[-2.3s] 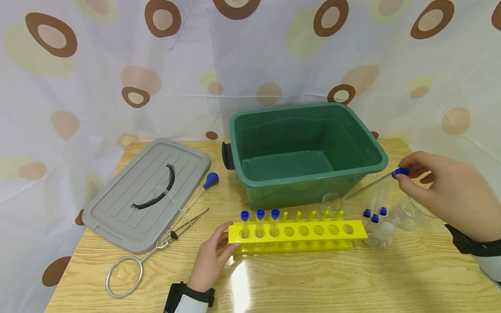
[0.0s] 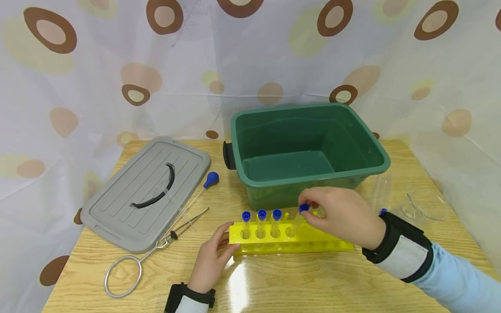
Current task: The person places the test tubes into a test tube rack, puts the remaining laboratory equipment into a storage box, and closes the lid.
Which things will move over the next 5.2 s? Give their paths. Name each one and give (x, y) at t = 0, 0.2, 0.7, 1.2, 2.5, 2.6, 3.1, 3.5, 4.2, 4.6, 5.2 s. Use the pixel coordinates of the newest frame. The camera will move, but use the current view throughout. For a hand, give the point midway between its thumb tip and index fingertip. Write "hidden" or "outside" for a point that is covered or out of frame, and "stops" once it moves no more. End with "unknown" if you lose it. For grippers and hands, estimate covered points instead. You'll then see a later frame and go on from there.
clear test tube with blue cap: (375, 191) (375, 191) (375, 191) (375, 191) hidden hidden (358, 191) (352, 197) (361, 192) (363, 196) (360, 191)
right hand: (304, 210) (303, 213) (301, 219) (319, 205) unknown

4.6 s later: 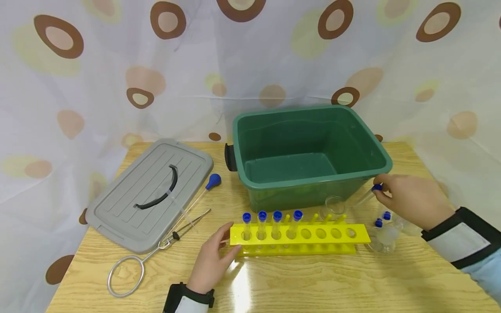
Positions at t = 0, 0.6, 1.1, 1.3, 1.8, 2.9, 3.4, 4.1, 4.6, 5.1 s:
clear test tube with blue cap: (365, 197) (361, 193) (348, 205) (335, 211) (321, 217) (308, 229) stops
clear test tube with blue cap: (381, 212) (381, 212) (381, 212) (381, 212) (381, 212) (381, 212) (381, 212) (381, 212) (370, 215) (366, 215)
right hand: (376, 192) (384, 180) (370, 189) (356, 195) (333, 201) (317, 216) (322, 211) unknown

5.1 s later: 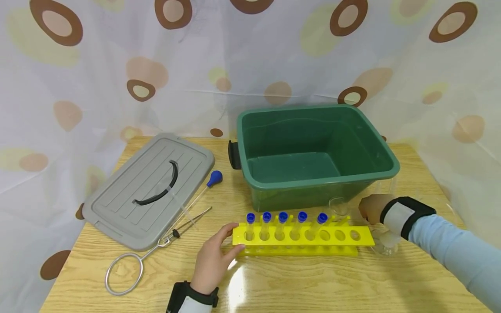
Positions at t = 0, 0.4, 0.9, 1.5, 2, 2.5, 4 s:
clear test tube with blue cap: (369, 217) (368, 208) (369, 199) (382, 198) (385, 200) (368, 213) (332, 228)
right hand: (372, 219) (370, 213) (381, 202) (402, 191) (408, 190) (394, 203) (343, 215)

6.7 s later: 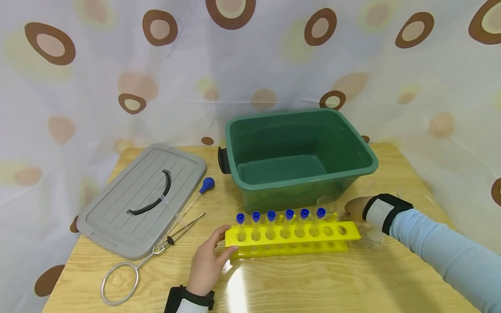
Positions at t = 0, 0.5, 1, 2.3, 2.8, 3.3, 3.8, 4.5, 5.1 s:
clear test tube with blue cap: hidden hidden hidden (366, 186) (357, 199) (346, 211) (333, 223) (330, 225) (330, 225)

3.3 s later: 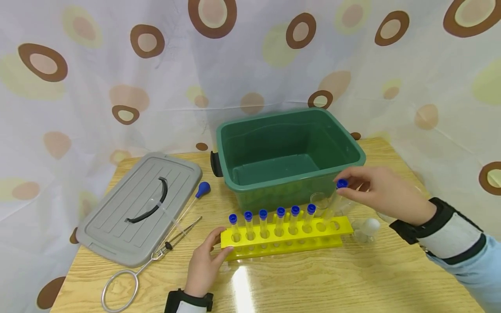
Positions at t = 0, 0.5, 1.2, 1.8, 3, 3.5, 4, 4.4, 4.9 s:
clear test tube with blue cap: (332, 205) (323, 218) stops
clear test tube with blue cap: hidden hidden hidden hidden (332, 179) (333, 180) (333, 181) (334, 182) (353, 177)
right hand: (338, 189) (327, 205) (324, 209) (334, 204) unknown

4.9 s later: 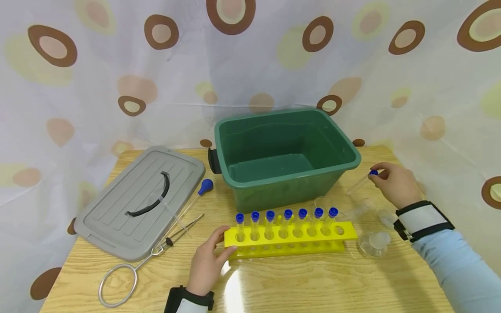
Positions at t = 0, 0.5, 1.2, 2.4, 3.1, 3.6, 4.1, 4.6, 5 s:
clear test tube with blue cap: (359, 183) (375, 196) (379, 203) (354, 213) (342, 223) (341, 223) (339, 231) stops
left hand: (239, 233) (239, 232) (239, 233) (239, 233) (240, 233) (239, 233) (239, 233) (237, 231) (229, 226)
right hand: (370, 173) (396, 181) (403, 188) (366, 202) (350, 213) (348, 215) (346, 232) (344, 237) (340, 249)

